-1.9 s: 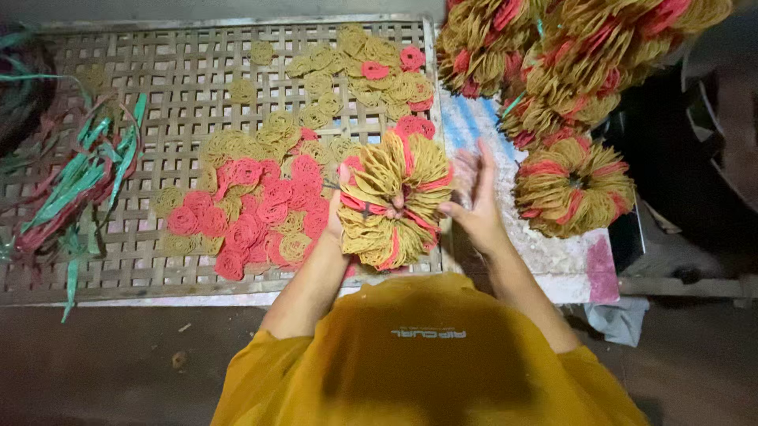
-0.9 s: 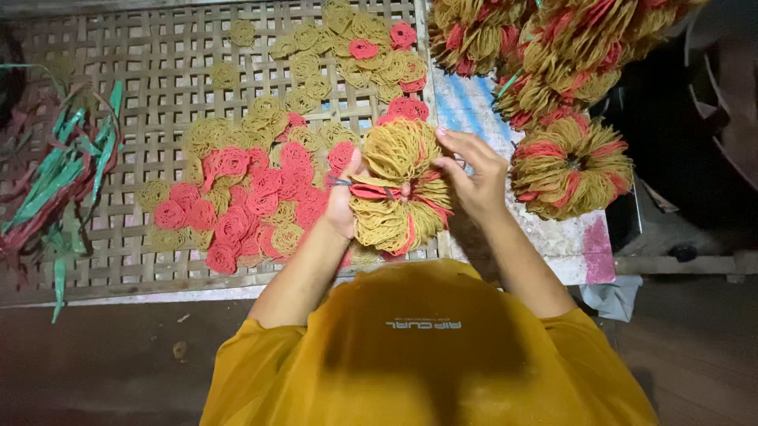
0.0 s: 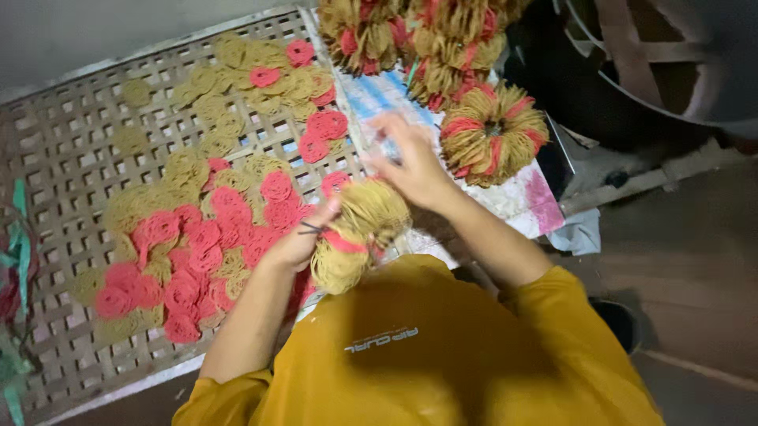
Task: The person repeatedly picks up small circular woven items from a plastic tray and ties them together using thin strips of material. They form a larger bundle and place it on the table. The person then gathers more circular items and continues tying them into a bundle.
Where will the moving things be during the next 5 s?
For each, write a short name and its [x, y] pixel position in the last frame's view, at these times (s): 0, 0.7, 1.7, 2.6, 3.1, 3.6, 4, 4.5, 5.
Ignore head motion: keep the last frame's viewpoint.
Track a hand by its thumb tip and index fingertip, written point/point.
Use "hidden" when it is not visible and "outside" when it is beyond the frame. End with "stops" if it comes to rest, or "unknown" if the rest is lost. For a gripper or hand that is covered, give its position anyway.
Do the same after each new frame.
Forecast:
ring bundle of yellow and red woven discs: [360, 233] [415, 183] [488, 183] [503, 120] stops
pile of red and yellow woven discs: [201, 225] [201, 225] [201, 225] [201, 225] [201, 225] [201, 225] [202, 219] [229, 196] [231, 177]
left hand: [333, 197]/[364, 202] [329, 178]/[366, 166] [506, 157]/[503, 119] [464, 112]/[447, 90] [449, 178]/[441, 131] [263, 295]/[194, 303] [273, 222]/[235, 201] [97, 283]/[76, 293] [111, 186]/[136, 171]
right hand: [374, 159]/[376, 133] [494, 157]/[438, 165] [516, 210]/[485, 180] [578, 132]/[576, 123] [555, 159]/[534, 151] [360, 277]/[350, 226] [289, 190]/[282, 151] [288, 74]/[282, 38] [250, 72]/[242, 79]

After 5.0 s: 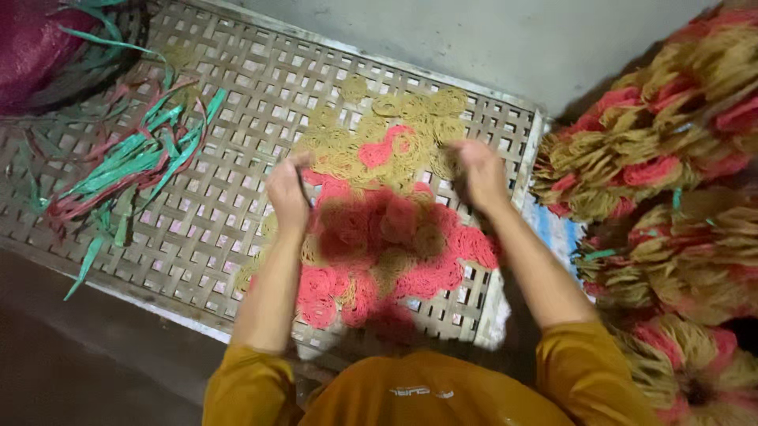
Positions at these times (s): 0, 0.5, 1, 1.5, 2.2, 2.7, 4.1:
pile of red and yellow woven discs: [373, 213] [375, 218] [365, 233] [377, 229] [366, 226] stops
thin pale green tying strip: hidden hidden hidden hidden [147, 207] hidden [286, 258]
left hand: [286, 159]/[310, 155] [385, 101]/[384, 88] [284, 251]/[278, 231] [315, 253]/[295, 231] [133, 210]/[131, 205] [96, 176]/[84, 162] [245, 270]/[247, 248]
right hand: [461, 147]/[447, 142] [398, 110]/[401, 90] [404, 258]/[399, 222] [360, 332]/[352, 291] [316, 309]/[317, 292] [305, 297]/[300, 288] [273, 268]/[271, 254]

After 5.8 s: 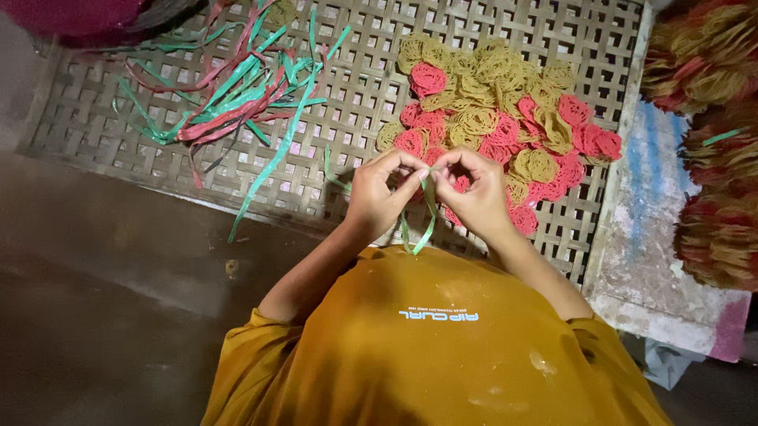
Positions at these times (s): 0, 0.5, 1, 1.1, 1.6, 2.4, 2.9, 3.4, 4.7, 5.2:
thin pale green tying strip: [428, 201] [409, 110] [755, 299] [737, 300] [656, 303] [665, 308] [684, 301] [658, 293] [627, 317] [637, 309]
yellow woven disc: hidden hidden hidden hidden hidden hidden [504, 150] [555, 196] [564, 224] [557, 236]
left hand: [422, 175]/[422, 170] [149, 78]/[120, 61] unknown
right hand: [434, 174]/[437, 171] [627, 119]/[630, 113] outside outside [549, 236]/[555, 211] [595, 226]/[597, 222] [569, 201]/[572, 195] [571, 208]/[578, 209] [571, 234]/[565, 234] [566, 223]/[577, 213]

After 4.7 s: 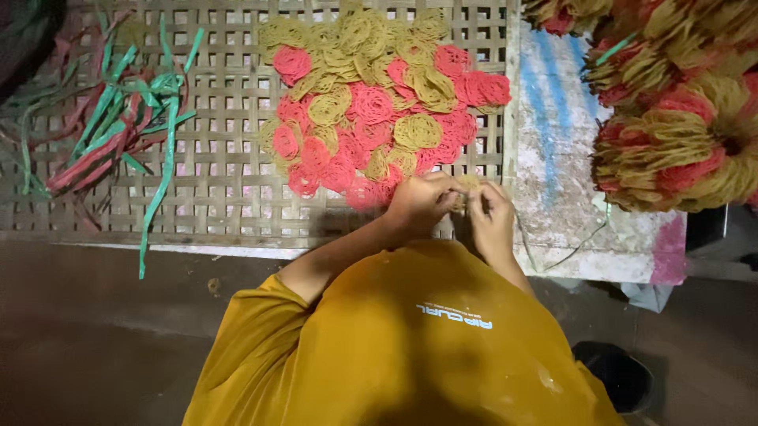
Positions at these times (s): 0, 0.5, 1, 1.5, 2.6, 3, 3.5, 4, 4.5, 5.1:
thin pale green tying strip: [539, 267] [537, 260] [538, 251] [538, 243] stops
yellow woven disc: [465, 185] [452, 200] hidden hidden hidden hidden hidden hidden hidden hidden
yellow woven disc: [329, 105] [329, 105] [332, 100] [443, 158] [453, 167] stops
left hand: [453, 192]/[459, 186] [452, 179]/[455, 166] [330, 116]/[324, 94] [429, 155]/[437, 147] [436, 166]/[447, 155] [441, 173]/[450, 161] [444, 171]/[452, 165] [447, 171]/[450, 170] [448, 175]/[459, 161] [444, 169]/[458, 149]
right hand: [475, 192]/[472, 194] [459, 185]/[467, 172] [462, 179]/[462, 175] [460, 177]/[461, 175] [463, 179]/[467, 177] stops

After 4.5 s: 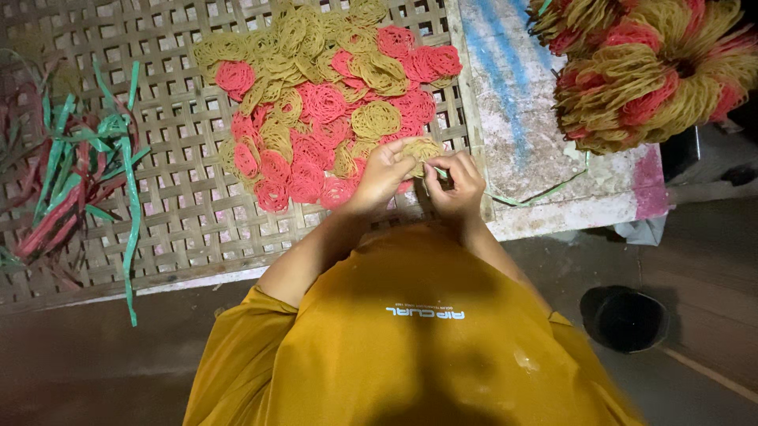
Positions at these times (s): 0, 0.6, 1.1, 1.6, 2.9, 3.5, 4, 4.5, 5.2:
yellow woven disc: hidden hidden hidden hidden [274, 106] [412, 142] [439, 170] hidden hidden
yellow woven disc: hidden hidden hidden hidden [375, 120] [375, 120] [375, 120] [375, 120] [393, 134]
left hand: [416, 157]/[425, 141] [412, 151]/[421, 129] [417, 163]/[433, 139] [419, 160]/[435, 142] [286, 111]/[282, 94] [403, 155]/[410, 141] [419, 164]/[423, 155] [418, 171]/[426, 152] [380, 134]/[391, 127]
right hand: [429, 165]/[433, 163] [430, 161]/[433, 159] [437, 157]/[442, 158] [438, 159]/[440, 143] [431, 165]/[428, 160] [418, 156]/[420, 151] [463, 185]/[450, 169] [432, 177]/[434, 173] [424, 157]/[425, 157]

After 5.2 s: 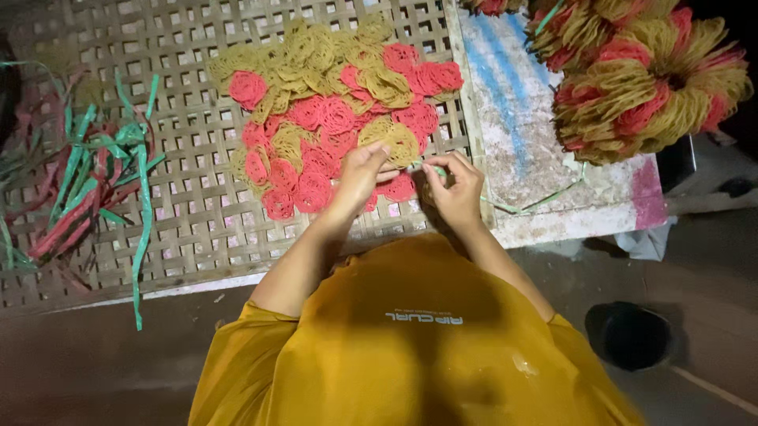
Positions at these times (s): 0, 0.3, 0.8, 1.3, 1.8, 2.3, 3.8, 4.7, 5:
thin pale green tying strip: [516, 211] [516, 206] [518, 205] [518, 205] [517, 197] [514, 199] [514, 188] [506, 179] [508, 178]
yellow woven disc: [398, 144] [412, 161] [418, 162] [424, 169] [436, 179] hidden hidden hidden hidden
yellow woven disc: hidden hidden hidden hidden [391, 87] [391, 87] [387, 86] [412, 140] [421, 144]
left hand: [385, 144]/[396, 138] [404, 166]/[412, 155] [413, 174]/[422, 156] [419, 162]/[426, 156] [424, 154]/[427, 152] [380, 91]/[382, 79] [374, 101]/[383, 87] [404, 139]/[408, 132] [414, 151]/[422, 142]
right hand: [427, 165]/[429, 165] [428, 164]/[431, 163] [427, 167]/[430, 164] [431, 169]/[439, 162] [450, 178]/[455, 164] [432, 157]/[433, 153] [443, 160]/[441, 161] [421, 152]/[426, 152] [425, 154]/[428, 154]

